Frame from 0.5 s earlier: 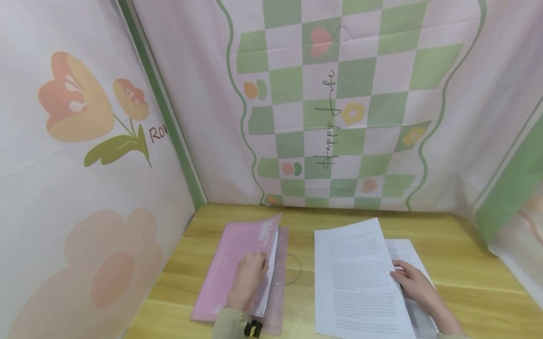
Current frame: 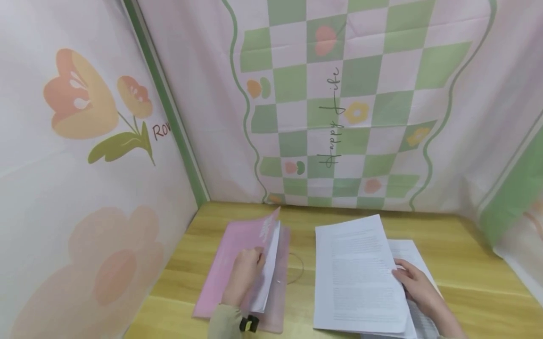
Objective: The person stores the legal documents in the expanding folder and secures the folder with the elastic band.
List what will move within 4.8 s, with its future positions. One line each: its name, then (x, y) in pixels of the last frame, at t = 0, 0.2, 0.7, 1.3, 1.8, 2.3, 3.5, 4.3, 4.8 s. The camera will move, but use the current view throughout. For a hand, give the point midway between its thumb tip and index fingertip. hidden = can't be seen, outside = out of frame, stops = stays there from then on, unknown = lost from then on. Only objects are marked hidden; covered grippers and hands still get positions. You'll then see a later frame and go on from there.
bundle of printed white documents: (356, 276) (356, 274) (351, 269) (335, 266) (323, 265) (317, 263) (303, 263) (293, 264) (290, 270)
right hand: (404, 265) (404, 262) (400, 260) (380, 258) (367, 256) (361, 254) (347, 253) (335, 254) (331, 254)

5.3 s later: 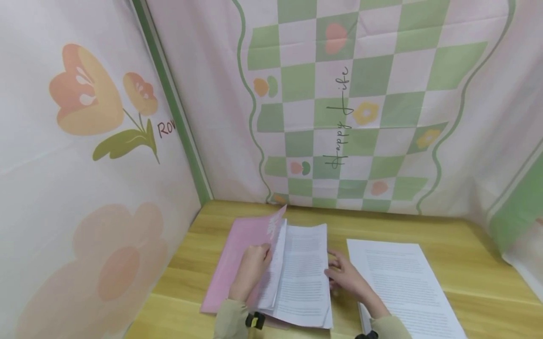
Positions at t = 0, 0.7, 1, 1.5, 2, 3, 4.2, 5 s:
bundle of printed white documents: (293, 273) (289, 270) (288, 269) (288, 267) (288, 265) (284, 273) (280, 273) (279, 272)
right hand: (338, 260) (328, 256) (324, 254) (321, 253) (323, 251) (312, 264) (298, 264) (295, 264)

